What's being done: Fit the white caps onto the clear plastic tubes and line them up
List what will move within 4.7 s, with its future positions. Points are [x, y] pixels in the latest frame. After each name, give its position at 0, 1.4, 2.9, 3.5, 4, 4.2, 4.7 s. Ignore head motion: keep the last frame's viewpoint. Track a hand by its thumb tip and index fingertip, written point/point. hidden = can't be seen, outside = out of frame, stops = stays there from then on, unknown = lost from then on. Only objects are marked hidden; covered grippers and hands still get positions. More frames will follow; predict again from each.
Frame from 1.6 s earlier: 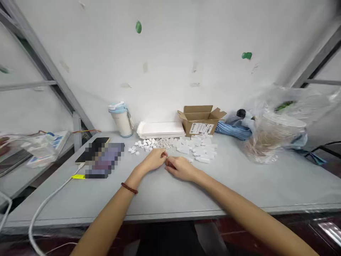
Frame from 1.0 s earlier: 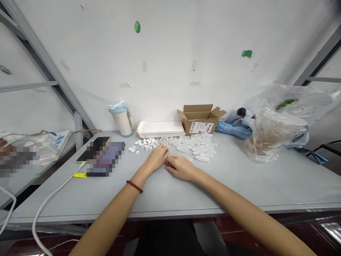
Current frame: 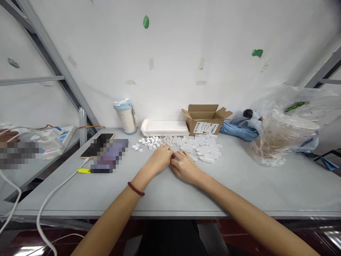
clear plastic tube: hidden [184, 159] [175, 149] [176, 150] [177, 149] stops
left hand: [170, 155]/[171, 159] [169, 149]/[172, 151] [176, 144]/[174, 146] [180, 150]/[179, 146] [174, 148]/[177, 147] [183, 158]/[185, 151] [183, 158]/[185, 153]
right hand: [171, 164]/[170, 164] [187, 162]/[183, 159] [176, 153]/[181, 151] [176, 153]/[175, 149] [177, 152]/[180, 150] [179, 151]/[183, 148] [180, 150]/[184, 148]

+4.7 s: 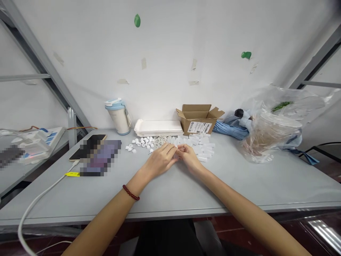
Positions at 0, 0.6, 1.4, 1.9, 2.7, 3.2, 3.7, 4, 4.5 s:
clear plastic tube: [172, 151] [172, 153] [155, 164] [134, 166] [130, 167] [131, 167] [133, 166] [136, 164] [136, 164]
white plastic cap: [151, 151] [151, 151] [151, 151] [151, 151] [148, 151] [145, 154] hidden hidden hidden
left hand: [177, 158]/[179, 152] [178, 159]/[179, 149] [159, 170]/[162, 156] [142, 167]/[143, 156] [136, 170]/[141, 157] [136, 170]/[142, 156] [137, 169]/[140, 155] [133, 170]/[141, 156] [133, 172]/[145, 158]
right hand: [174, 149]/[177, 148] [172, 148]/[175, 149] [161, 167]/[158, 160] [156, 168]/[155, 166] [151, 151]/[147, 151] [150, 156]/[144, 156] [151, 155]/[146, 153] [168, 147]/[160, 147] [169, 149]/[162, 150]

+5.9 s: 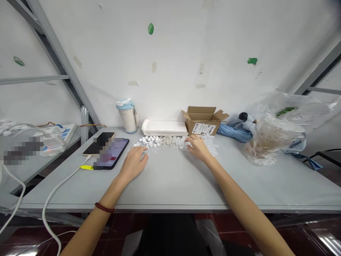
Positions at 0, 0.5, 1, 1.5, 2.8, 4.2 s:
clear plastic tube: hidden [183, 146] [182, 148] [176, 143] [178, 142] [175, 147]
left hand: [146, 153]/[148, 149] [171, 148]/[173, 149] [167, 143]/[171, 141] [171, 144]/[176, 136] [177, 140]/[176, 142] [180, 152]/[181, 143]
right hand: [189, 145]/[185, 142] [185, 147]/[185, 146] [185, 150]/[183, 147] [178, 146]/[176, 141] [177, 145]/[176, 140] [175, 144]/[176, 144]

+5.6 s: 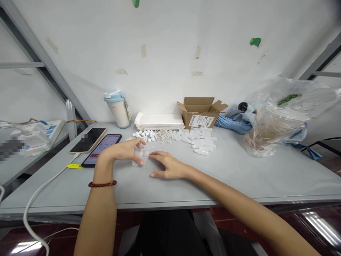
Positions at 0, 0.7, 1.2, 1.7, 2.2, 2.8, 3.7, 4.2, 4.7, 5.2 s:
clear plastic tube: [136, 161] [137, 159] [139, 158] [141, 157] stops
left hand: [144, 162]/[146, 145] [143, 156]/[142, 151] [144, 154]/[143, 152] [144, 152]/[143, 150] [144, 151]/[143, 150] [143, 149]/[141, 150] [169, 147]/[171, 146] [169, 146]/[170, 145] [169, 144]/[170, 141] [167, 137]/[167, 138]
right hand: [150, 178]/[147, 157] [151, 179]/[144, 164] [151, 179]/[145, 159] [152, 176]/[147, 155] [152, 176]/[147, 155] [153, 174]/[147, 155] [173, 139]/[168, 134] [174, 140]/[169, 136] [171, 141]/[169, 138] [179, 128]/[179, 126]

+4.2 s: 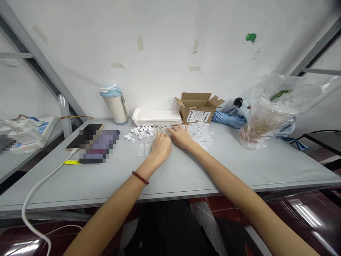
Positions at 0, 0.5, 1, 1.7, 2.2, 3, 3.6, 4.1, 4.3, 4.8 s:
clear plastic tube: hidden hidden [179, 124] [173, 128] [171, 128] [170, 128] [167, 129] [165, 133] [164, 132] [162, 135]
left hand: [167, 141]/[168, 139] [168, 138]/[168, 136] [166, 131]/[166, 132] [164, 126]/[162, 126] [167, 129]/[165, 130] [169, 129]/[165, 125] [166, 126]/[164, 125] [165, 127]/[160, 122] [166, 128]/[161, 124] [164, 131]/[161, 126]
right hand: [172, 135]/[167, 131] [170, 135]/[167, 133] [177, 122]/[177, 121] [176, 123]/[176, 125] [176, 124]/[176, 127] [174, 124]/[175, 128] [171, 127]/[173, 130] [165, 135]/[166, 134] [164, 136]/[166, 136] [164, 137]/[163, 131]

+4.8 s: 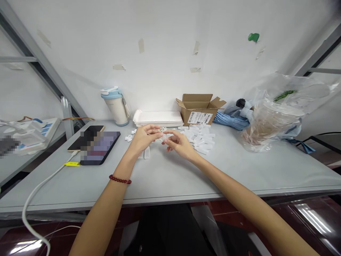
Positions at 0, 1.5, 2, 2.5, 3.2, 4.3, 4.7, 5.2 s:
clear plastic tube: [163, 137] [154, 150] [153, 151] stops
clear plastic tube: hidden [172, 132] [172, 132] [172, 132] [172, 132] [173, 132] [176, 129] [164, 132]
small white nozzle cap: hidden hidden hidden hidden [156, 135] [151, 130] [154, 126] [157, 129]
left hand: [164, 133]/[161, 128] [155, 156]/[156, 146] [153, 157]/[156, 147] [149, 136]/[152, 135] [151, 136]/[157, 136] [154, 132]/[161, 125] [157, 126]/[154, 125] [153, 124]/[150, 125]
right hand: [164, 140]/[163, 134] [159, 152]/[157, 149] [157, 156]/[155, 153] [157, 158]/[154, 153] [158, 156]/[155, 154] [171, 136]/[171, 137] [174, 128]/[175, 128] [169, 132]/[172, 131]

